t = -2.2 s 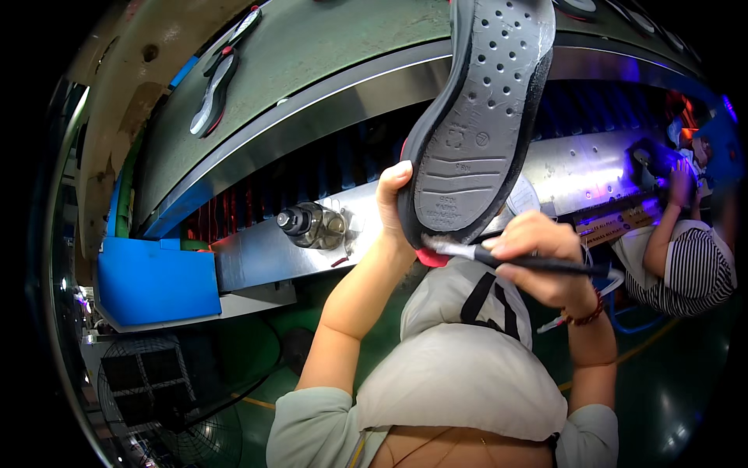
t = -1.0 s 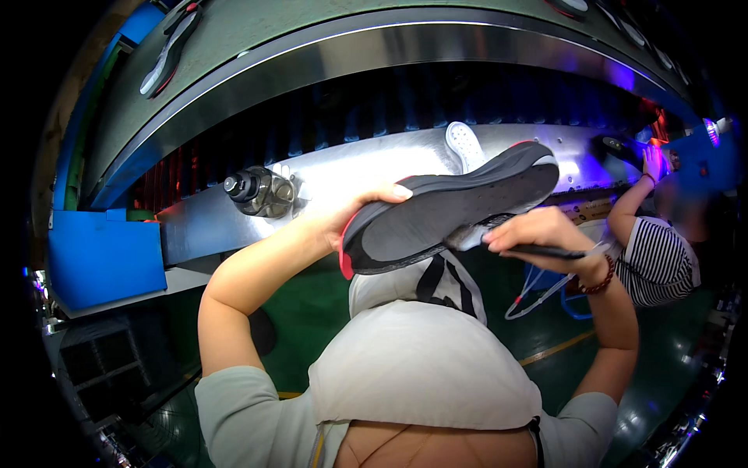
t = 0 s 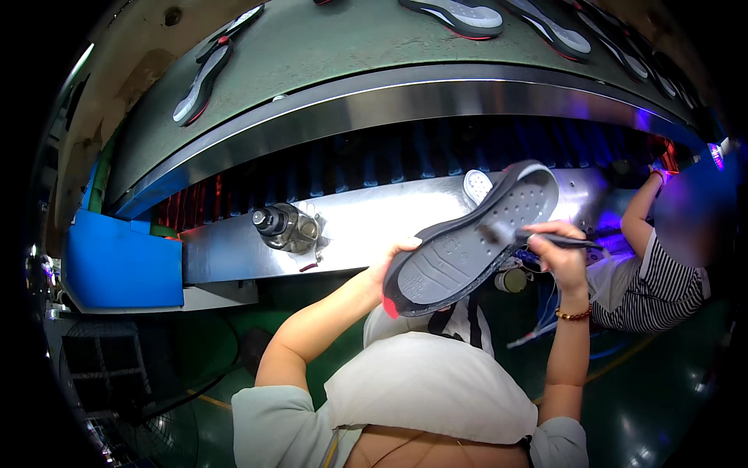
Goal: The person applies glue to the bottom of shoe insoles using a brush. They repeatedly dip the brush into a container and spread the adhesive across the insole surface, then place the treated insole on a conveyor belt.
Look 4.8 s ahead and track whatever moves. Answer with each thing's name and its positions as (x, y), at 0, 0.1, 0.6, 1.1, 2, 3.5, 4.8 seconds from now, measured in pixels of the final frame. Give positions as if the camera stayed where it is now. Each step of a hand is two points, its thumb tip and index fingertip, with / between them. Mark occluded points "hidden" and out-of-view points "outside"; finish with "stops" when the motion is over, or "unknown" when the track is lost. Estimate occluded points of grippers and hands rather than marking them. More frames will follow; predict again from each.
black-handled glue brush: (540, 238) (567, 216) (562, 258) (543, 269) (546, 228) (510, 234) (530, 250)
grey and black shoe sole with red tip: (470, 242) (471, 236) (359, 60) (337, 14) stops
grey and black shoe sole with red tip: (456, 14) (456, 14) (456, 14) (461, 16) (447, 189) (473, 205) (449, 137)
left hand: (414, 237)/(449, 242) (416, 237)/(453, 241) (295, 88)/(359, 61) (477, 27)/(461, 21) (392, 182)/(464, 183) (407, 182)/(476, 180) (363, 132)/(451, 111)
right hand: (532, 237)/(529, 229) (562, 212)/(561, 204) (570, 272)/(571, 255) (546, 276)/(549, 267) (554, 232)/(553, 215) (496, 228)/(494, 214) (521, 264)/(521, 246)

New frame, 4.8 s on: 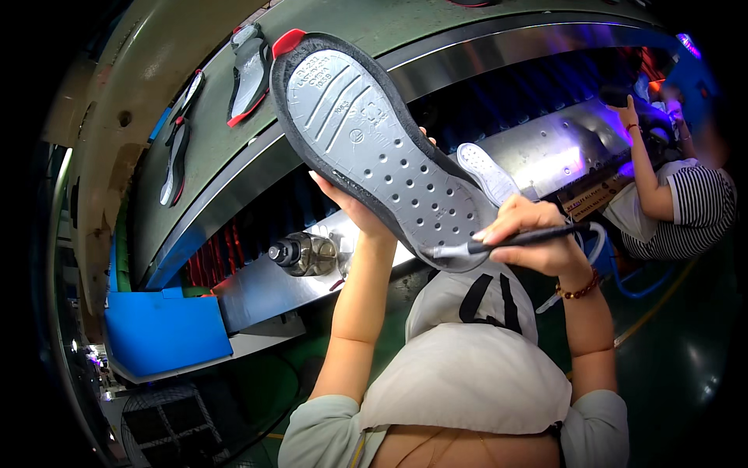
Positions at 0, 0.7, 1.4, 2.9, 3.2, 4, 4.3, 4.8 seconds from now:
black-handled glue brush: (505, 241) (513, 250) (517, 237) (486, 186) (469, 281) (498, 229) (496, 222) (478, 241)
grey and black shoe sole with red tip: (383, 158) (446, 138) (476, 215) (431, 211) (399, 185) (371, 172) (380, 147) (405, 128)
left hand: (311, 175)/(391, 121) (383, 188)/(420, 170) (433, 184)/(463, 198) (364, 175)/(430, 158) (339, 166)/(402, 145) (293, 168)/(341, 126) (293, 148)/(362, 105) (354, 197)/(411, 160)
right hand: (499, 257)/(494, 240) (503, 270)/(497, 252) (517, 261)/(507, 252) (473, 198)/(469, 184) (461, 280)/(457, 273) (486, 256)/(481, 241) (503, 235)/(497, 219) (469, 249)/(468, 232)

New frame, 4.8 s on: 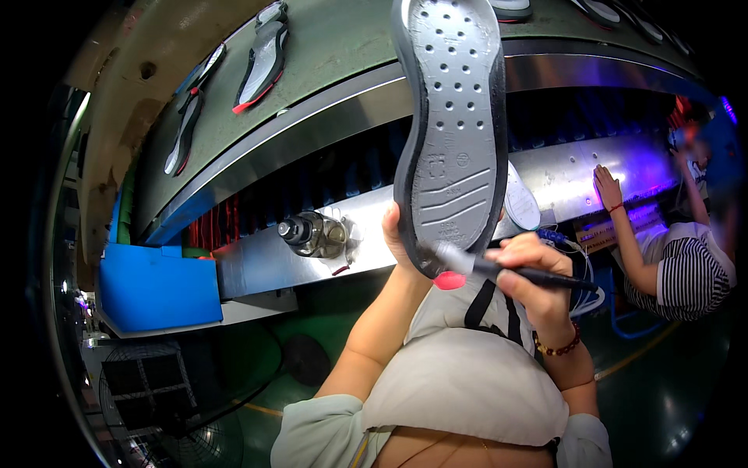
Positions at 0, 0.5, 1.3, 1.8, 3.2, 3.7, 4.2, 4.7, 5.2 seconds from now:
black-handled glue brush: (505, 271) (496, 270) (516, 285) (541, 278) (549, 244) (553, 209) (580, 254) (592, 263) (587, 224)
grey and black shoe sole with red tip: (452, 135) (465, 127) (514, 162) (514, 241) (496, 211) (513, 206) (455, 43) (395, 3) (395, 3)
grey and black shoe sole with red tip: (512, 9) (512, 9) (512, 9) (512, 9) (512, 9) (512, 9) (512, 9) (475, 0) (489, 52)
left hand: (387, 200)/(453, 168) (402, 180)/(453, 159) (435, 174)/(475, 172) (466, 216)/(484, 227) (424, 214)/(447, 218) (452, 210)/(486, 216) (376, 70)/(429, 50) (489, 26)/(474, 17) (446, 118)/(451, 103)
right hand: (494, 277)/(497, 261) (498, 273)/(499, 255) (510, 290)/(503, 275) (531, 291)/(522, 283) (547, 260)/(536, 240) (544, 205)/(546, 198) (588, 263)/(585, 247) (600, 273)/(600, 257) (596, 232)/(597, 219)

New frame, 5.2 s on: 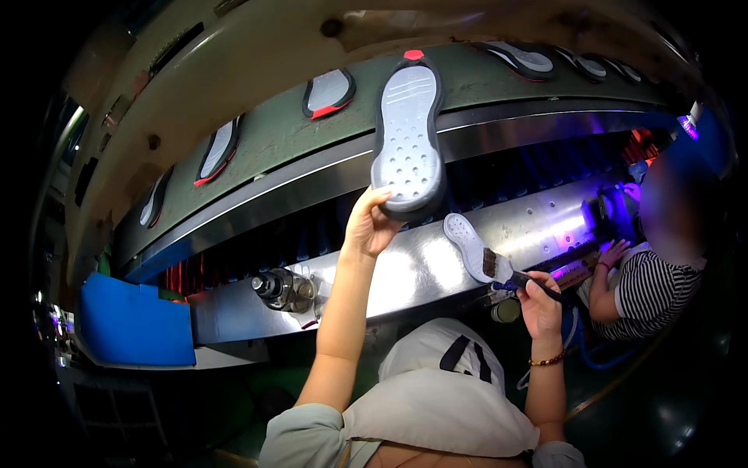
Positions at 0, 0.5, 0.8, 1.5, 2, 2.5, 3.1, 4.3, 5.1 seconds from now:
black-handled glue brush: (521, 280) (492, 263) (478, 217) (458, 332) (465, 261) (461, 303) (475, 323) (489, 321) (511, 310)
grey and black shoe sole with red tip: (409, 135) (428, 271) (438, 276) (402, 263) (422, 266) (409, 235) (391, 215) (467, 241) (445, 294)
left hand: (380, 190)/(388, 173) (376, 253)/(440, 245) (387, 256)/(455, 253) (359, 251)/(405, 240) (368, 244)/(424, 232) (350, 229)/(422, 209) (323, 217)/(399, 175) (400, 255)/(434, 250) (406, 266)/(442, 269)
right hand: (531, 286)/(532, 273) (503, 267)/(500, 252) (478, 215)/(477, 206) (449, 332)/(448, 321) (454, 269)/(453, 254) (457, 307)/(452, 293) (472, 332)/(469, 317) (486, 338)/(479, 325) (509, 328)/(502, 320)

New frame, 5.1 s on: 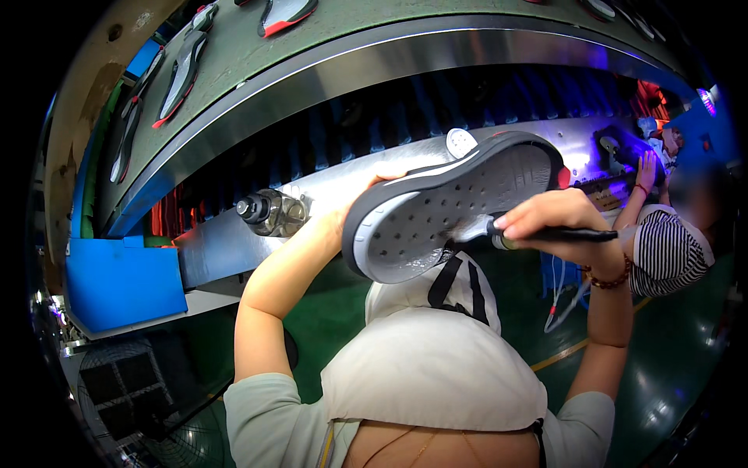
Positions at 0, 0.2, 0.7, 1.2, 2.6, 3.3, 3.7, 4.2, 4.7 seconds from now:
black-handled glue brush: (526, 234) (528, 255) (524, 226) (493, 196) (492, 278) (488, 243) (478, 252) (500, 218) (513, 232)
grey and black shoe sole with red tip: (453, 208) (443, 204) (431, 188) (426, 200) (385, 139) (439, 109) (437, 93) (450, 102) (489, 128)
left hand: (405, 175)/(444, 182) (384, 173)/(417, 175) (338, 151)/(371, 154) (377, 141)/(442, 141) (306, 106)/(392, 72) (366, 160)/(429, 136) (371, 147)/(423, 123) (378, 134)/(426, 112) (412, 129)/(460, 132)
right hand: (522, 254)/(516, 244) (525, 259)/(519, 248) (521, 245)/(519, 233) (485, 202)/(485, 189) (491, 282)/(492, 269) (480, 256)/(489, 243) (466, 257)/(470, 241) (497, 233)/(496, 215) (506, 260)/(506, 249)

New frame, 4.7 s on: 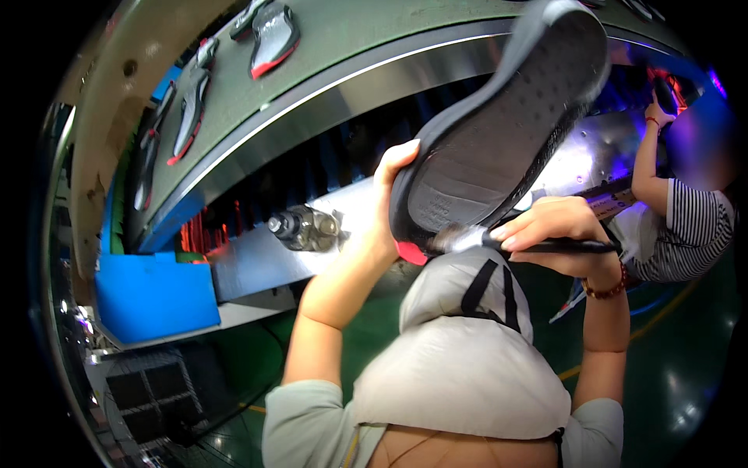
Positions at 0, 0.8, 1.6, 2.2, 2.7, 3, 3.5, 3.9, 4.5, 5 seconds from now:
black-handled glue brush: (520, 242) (561, 263) (586, 226) (555, 200) (586, 238) (588, 244) (590, 237) (582, 224) (624, 200) (543, 167)
grey and black shoe sole with red tip: (497, 135) (491, 226) (464, 208) (504, 183) (393, 12) outside outside outside stops
grey and black shoe sole with red tip: outside outside outside outside outside outside outside outside (528, 38) (485, 176)
left hand: (409, 145)/(462, 143) (449, 198)/(474, 213) (405, 199)/(429, 204) (463, 179)/(495, 185) (364, 6)/(395, 5) outside outside (523, 11)/(507, 3) (491, 98)/(519, 88) (437, 162)/(493, 160)
right hand: (514, 272)/(512, 261) (550, 271)/(546, 265) (580, 239)/(576, 226) (547, 199)/(551, 185) (590, 242)/(591, 234) (594, 248)/(595, 240) (595, 240)/(598, 234) (587, 231)/(591, 220) (631, 213)/(631, 197) (558, 170)/(551, 155)

